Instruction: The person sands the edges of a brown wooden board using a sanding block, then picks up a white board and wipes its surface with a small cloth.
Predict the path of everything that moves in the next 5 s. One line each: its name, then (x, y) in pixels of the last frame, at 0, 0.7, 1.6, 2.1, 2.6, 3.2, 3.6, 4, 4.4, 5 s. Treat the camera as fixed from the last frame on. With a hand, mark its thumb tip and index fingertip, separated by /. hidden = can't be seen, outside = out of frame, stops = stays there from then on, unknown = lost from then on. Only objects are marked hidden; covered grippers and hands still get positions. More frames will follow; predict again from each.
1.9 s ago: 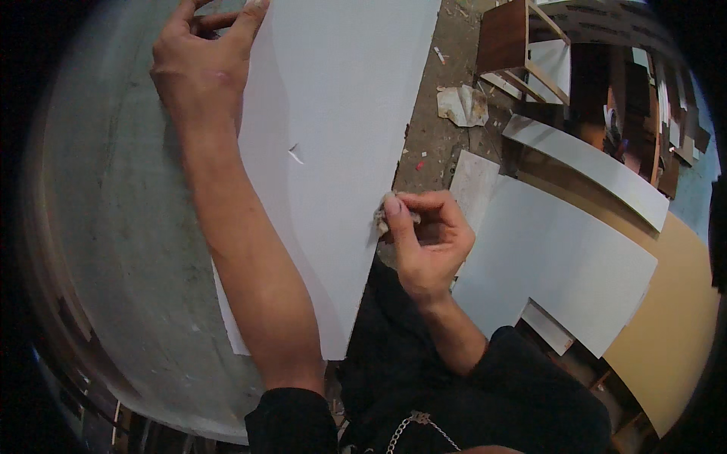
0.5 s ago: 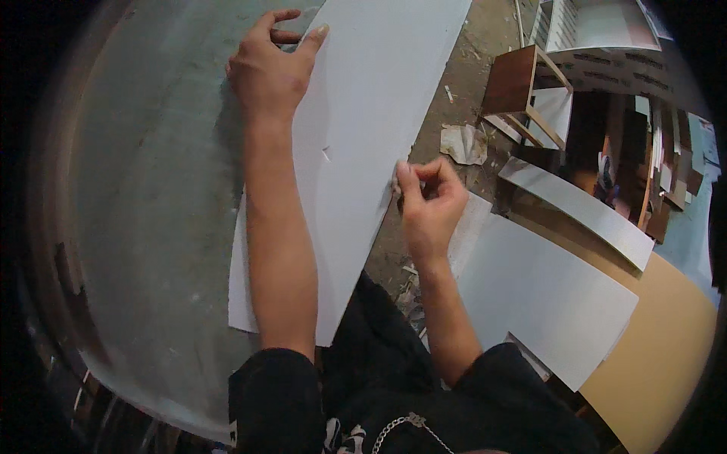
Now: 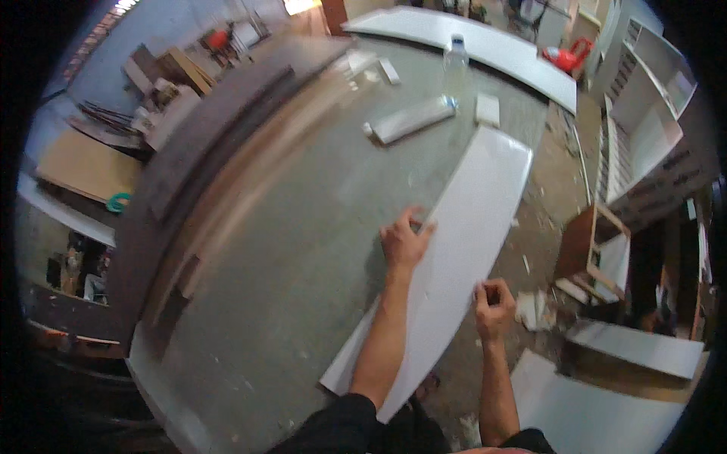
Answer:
small crumpled cloth: (477, 292) (455, 320) (427, 362) (489, 264) (486, 279) (466, 305) (465, 316) (457, 326) (458, 293) (471, 292)
right hand: (482, 285)/(483, 290) (460, 308)/(462, 316) (431, 357)/(435, 361) (489, 249)/(491, 254) (489, 268)/(489, 271) (467, 292)/(473, 303) (465, 304)/(471, 313) (460, 311)/(463, 318) (462, 295)/(462, 292) (478, 292)/(478, 287)

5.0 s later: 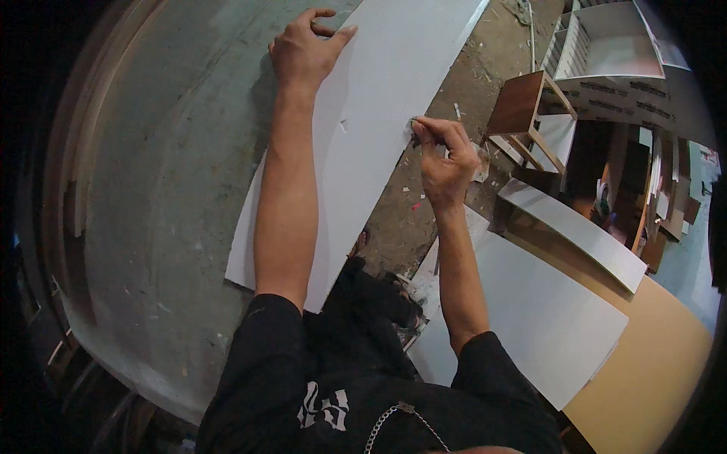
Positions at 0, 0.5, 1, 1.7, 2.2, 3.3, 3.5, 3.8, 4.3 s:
small crumpled cloth: (415, 129) (405, 144) (409, 136) (400, 152) (421, 146) (387, 186) (391, 175) (373, 204) (401, 147)
right hand: (424, 130)/(424, 123) (412, 142)/(415, 141) (413, 133)/(418, 135) (407, 153)/(406, 155) (432, 131)/(432, 131) (397, 176)/(396, 178) (402, 161)/(401, 166) (385, 189)/(387, 196) (408, 134)/(411, 136)

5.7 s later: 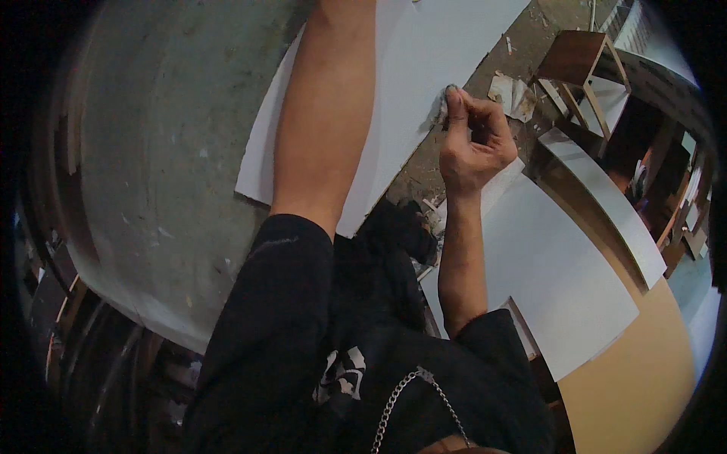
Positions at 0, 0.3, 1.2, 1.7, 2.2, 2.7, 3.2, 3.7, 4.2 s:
small crumpled cloth: (443, 108) (357, 223) (374, 188) (391, 155) (367, 193) (360, 199) (380, 165) (394, 145) (366, 183)
right hand: (450, 96)/(457, 100) (363, 218)/(370, 222) (389, 177)/(396, 189) (404, 155)/(408, 170) (376, 188)/(391, 202) (377, 191)/(387, 205) (401, 154)/(409, 170) (413, 134)/(424, 160) (384, 171)/(396, 191)

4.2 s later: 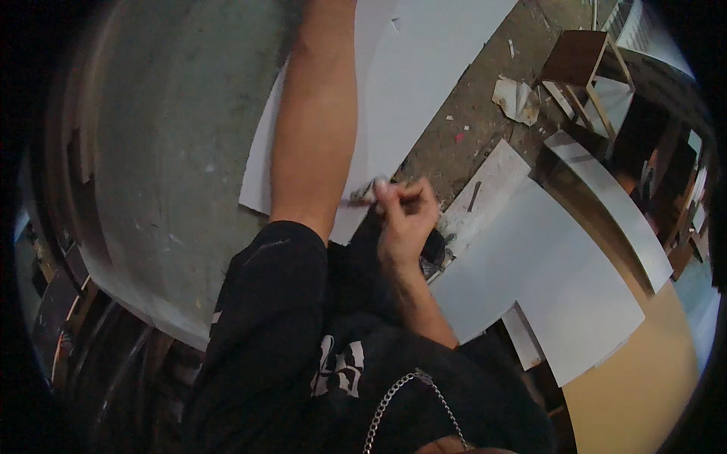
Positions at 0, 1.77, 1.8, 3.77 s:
small crumpled cloth: (366, 193) (387, 167) (386, 174) (425, 147)
right hand: (382, 182)/(394, 201) (398, 164)/(411, 180) (399, 164)/(412, 180) (428, 153)/(436, 145)

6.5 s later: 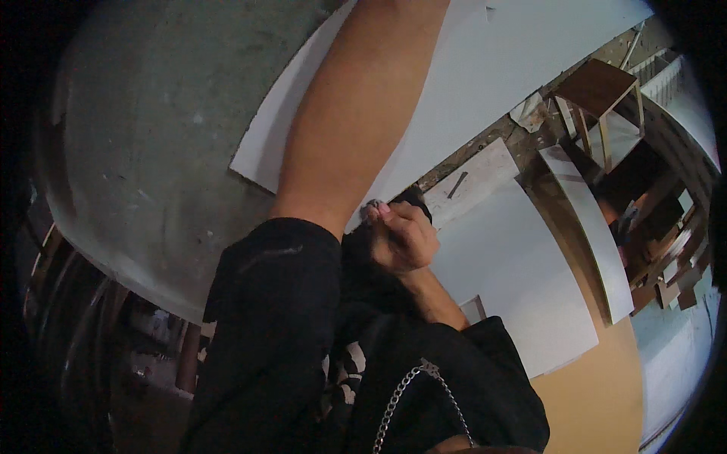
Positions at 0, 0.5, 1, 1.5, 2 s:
small crumpled cloth: (371, 211) (416, 165) (404, 170) (385, 200) (401, 189)
right hand: (372, 207)/(382, 207) (412, 166)/(426, 175) (409, 166)/(421, 174) (403, 172)/(409, 191) (418, 160)/(425, 180)

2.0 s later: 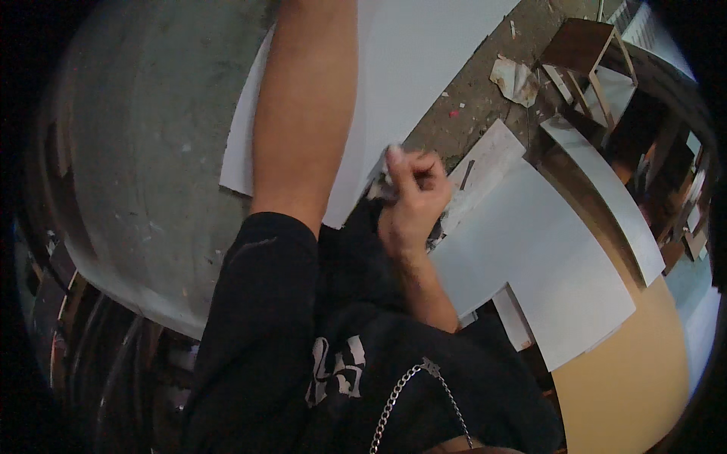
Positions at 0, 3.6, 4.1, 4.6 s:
small crumpled cloth: (383, 179) (357, 191) (352, 205) (346, 205)
right hand: (393, 148)/(405, 165) (363, 187)/(371, 193) (350, 201)/(363, 211) (351, 198)/(363, 213)

